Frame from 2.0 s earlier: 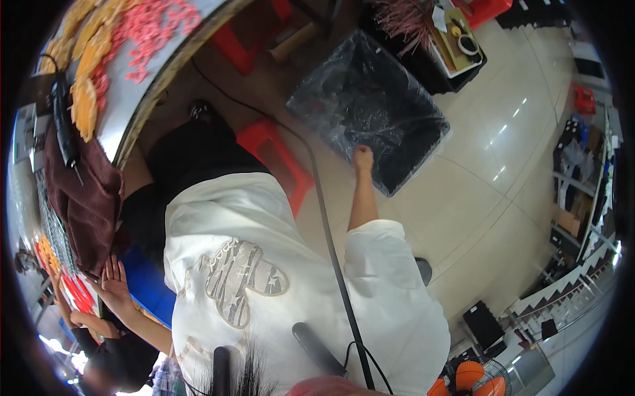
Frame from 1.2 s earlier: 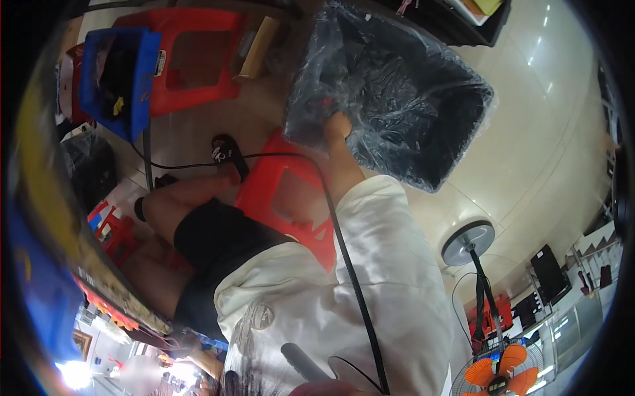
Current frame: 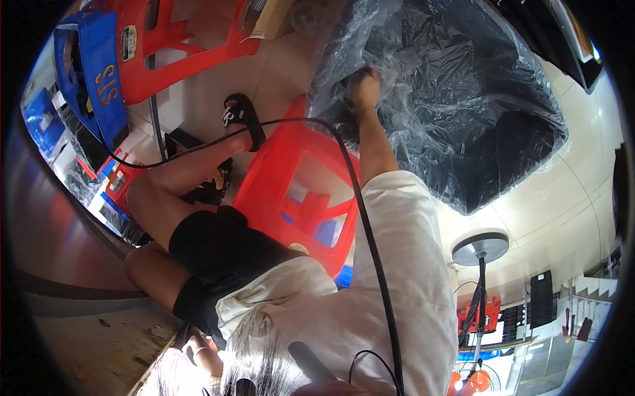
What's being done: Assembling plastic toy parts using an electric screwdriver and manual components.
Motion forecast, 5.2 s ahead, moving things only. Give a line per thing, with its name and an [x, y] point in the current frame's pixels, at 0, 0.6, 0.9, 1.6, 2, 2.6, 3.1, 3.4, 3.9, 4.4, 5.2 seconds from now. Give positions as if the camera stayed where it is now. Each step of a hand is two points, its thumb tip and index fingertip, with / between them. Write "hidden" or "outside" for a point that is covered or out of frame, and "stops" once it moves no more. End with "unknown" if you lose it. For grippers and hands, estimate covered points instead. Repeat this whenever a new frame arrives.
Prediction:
small pink plastic pieces: hidden hidden hidden [379, 86] [392, 102] outside hidden hidden hidden hidden hidden
beige plastic toy housing: hidden hidden hidden hidden hidden [59, 301] [59, 301] [61, 296] [44, 273] hidden [137, 315]
left hand: [100, 257]/[113, 248] [116, 261]/[130, 254] [122, 252]/[135, 247] [127, 246]/[140, 243] [131, 239]/[143, 234] [203, 302]/[210, 299] [194, 330]/[193, 328] [182, 328]/[180, 329] [174, 323]/[170, 326] [177, 320]/[173, 324] [156, 301]/[150, 299]
right hand: [355, 80]/[354, 77] [377, 77]/[381, 68] [368, 77]/[374, 73] [375, 86]/[375, 82] [398, 89]/[388, 85] outside [103, 335]/[92, 326] [53, 303]/[54, 289] [40, 284]/[43, 262] unknown

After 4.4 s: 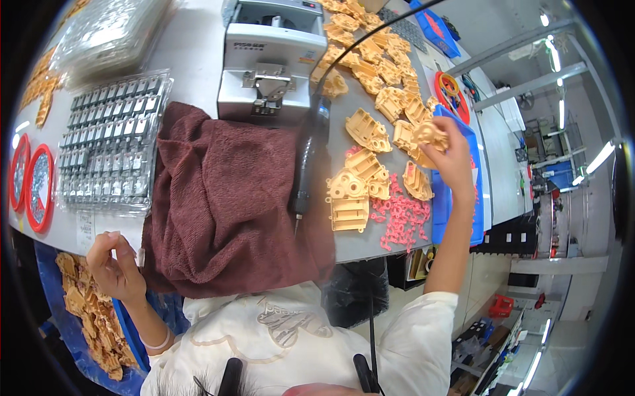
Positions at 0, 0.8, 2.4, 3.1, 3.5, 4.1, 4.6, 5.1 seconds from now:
black electric screwdriver: [311, 150] [311, 150] [311, 150] [311, 150] [311, 150] [311, 150] [306, 150] [382, 90]
beige plastic toy housing: [430, 137] [244, 179] [242, 176] [246, 175] [247, 181] [245, 177] [250, 174] [257, 181]
pink plastic motor bracket: hidden hidden hidden [279, 153] [253, 153] [255, 153] [260, 150] [265, 154]
left hand: [116, 240]/[108, 235] [88, 162]/[83, 143] [254, 198]/[250, 158] [256, 213]/[260, 132] [263, 210]/[251, 124] [262, 203]/[254, 128] [262, 201]/[269, 132] [257, 162]/[263, 145]
right hand: [424, 147]/[430, 118] [261, 162]/[248, 137] [377, 222]/[382, 212] [293, 163]/[294, 154] [260, 160]/[263, 147] [274, 153]/[281, 137] [298, 162]/[327, 121] [395, 107]/[372, 67]

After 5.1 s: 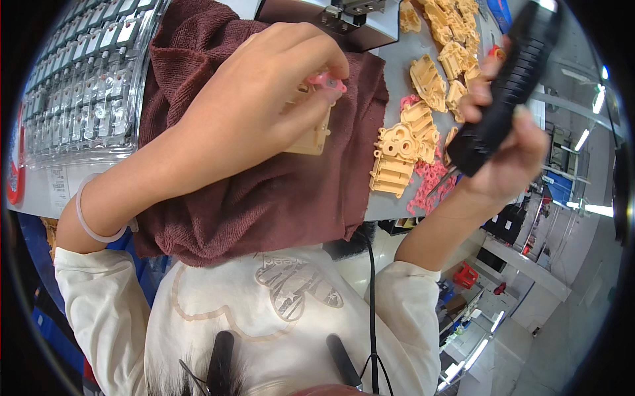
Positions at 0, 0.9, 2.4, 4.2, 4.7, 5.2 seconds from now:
black electric screwdriver: [514, 81] outside [476, 69] hidden hidden outside
beige plastic toy housing: [309, 121] hidden [299, 147] hidden hidden hidden
left hand: [312, 93]/[328, 72] [320, 102]/[330, 79] [307, 101]/[323, 79] [299, 99]/[308, 76] [306, 102]/[318, 76] [303, 100]/[311, 76]

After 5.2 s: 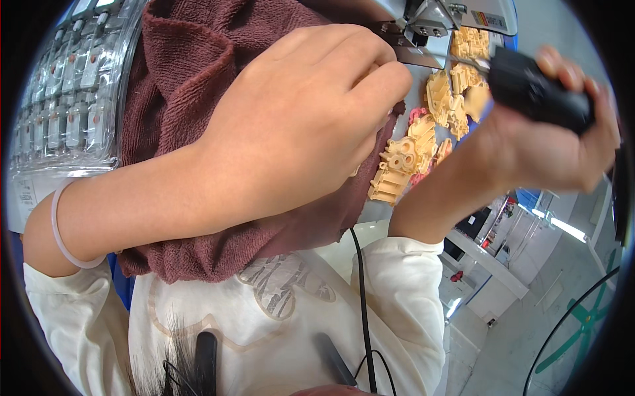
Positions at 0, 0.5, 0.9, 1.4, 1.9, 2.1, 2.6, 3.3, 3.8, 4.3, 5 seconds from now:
black electric screwdriver: [570, 107] [551, 180] [539, 179] [534, 190] [523, 199] [556, 175] [519, 209] [440, 99] [421, 107] stops
beige plastic toy housing: hidden hidden hidden hidden hidden hidden hidden hidden [467, 44] [452, 18] [347, 157]
left hand: [360, 110]/[388, 91] [360, 112]/[385, 93] [354, 119]/[385, 86] [361, 126]/[385, 97] [366, 124]/[399, 87] [378, 115]/[405, 79] [346, 149]/[359, 125] unknown

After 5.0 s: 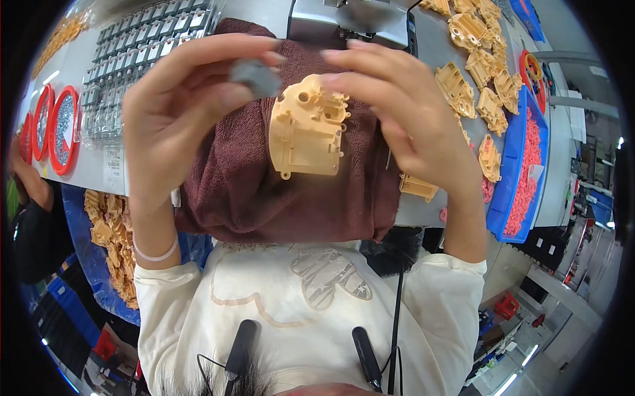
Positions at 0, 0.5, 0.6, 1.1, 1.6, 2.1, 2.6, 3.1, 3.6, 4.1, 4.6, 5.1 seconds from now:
black electric screwdriver: [402, 88] [402, 88] [402, 88] [402, 88] [402, 88] [402, 88] [402, 88] [402, 88] [399, 86] [534, 68] outside outside
beige plastic toy housing: [310, 127] [316, 141] [310, 138] [311, 116] [318, 113] [322, 116] [328, 115] [330, 122] [330, 107] [333, 121] [334, 133] [343, 139]
small gray motor: [256, 78] [318, 108] [327, 112] [326, 94] [335, 93] [343, 93] [345, 93] [348, 87] [350, 81] [351, 86] [351, 92] hidden
pink plastic motor bracket: hidden hidden hidden hidden [455, 175] [463, 152] [342, 85] [348, 92] [349, 82] [349, 87] [352, 93] hidden
left hand: [240, 87]/[258, 40] [313, 121]/[342, 99] [309, 137]/[332, 95] [301, 161]/[344, 86] [320, 169]/[347, 86] [322, 162]/[357, 86] [328, 150]/[356, 54] [326, 152]/[356, 62] [334, 148]/[365, 63] [341, 95]/[348, 74] [338, 101]/[344, 81] [351, 101]/[354, 84]
right hand: [387, 109]/[331, 84] [436, 149]/[422, 123] [452, 155]/[444, 128] [469, 179]/[471, 171] [456, 179]/[463, 173] [466, 159]/[474, 138] [351, 91]/[359, 75] [344, 104]/[366, 97] [389, 89]/[414, 60] [539, 93]/[534, 41] outside outside

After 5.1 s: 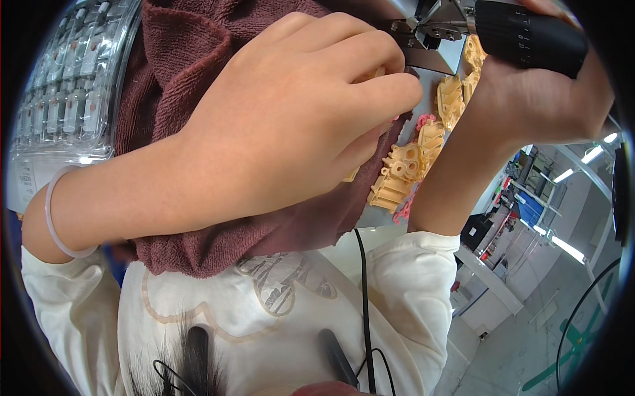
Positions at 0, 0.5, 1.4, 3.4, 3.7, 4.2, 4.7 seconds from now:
black electric screwdriver: [568, 49] [559, 56] [555, 190] [581, 142] [574, 80] [560, 56] [570, 204]
beige plastic toy housing: [351, 174] [351, 174] [352, 174] [349, 181] [344, 177] [341, 179] [346, 189]
pink plastic motor bracket: hidden hidden [389, 120] [385, 125] [382, 118] [381, 125] [380, 132]
right hand: [585, 60]/[570, 38] [572, 64]/[564, 56] [572, 177]/[594, 164] [586, 148]/[577, 123] [575, 87]/[560, 65] [578, 95]/[557, 63] [598, 200]/[586, 153]

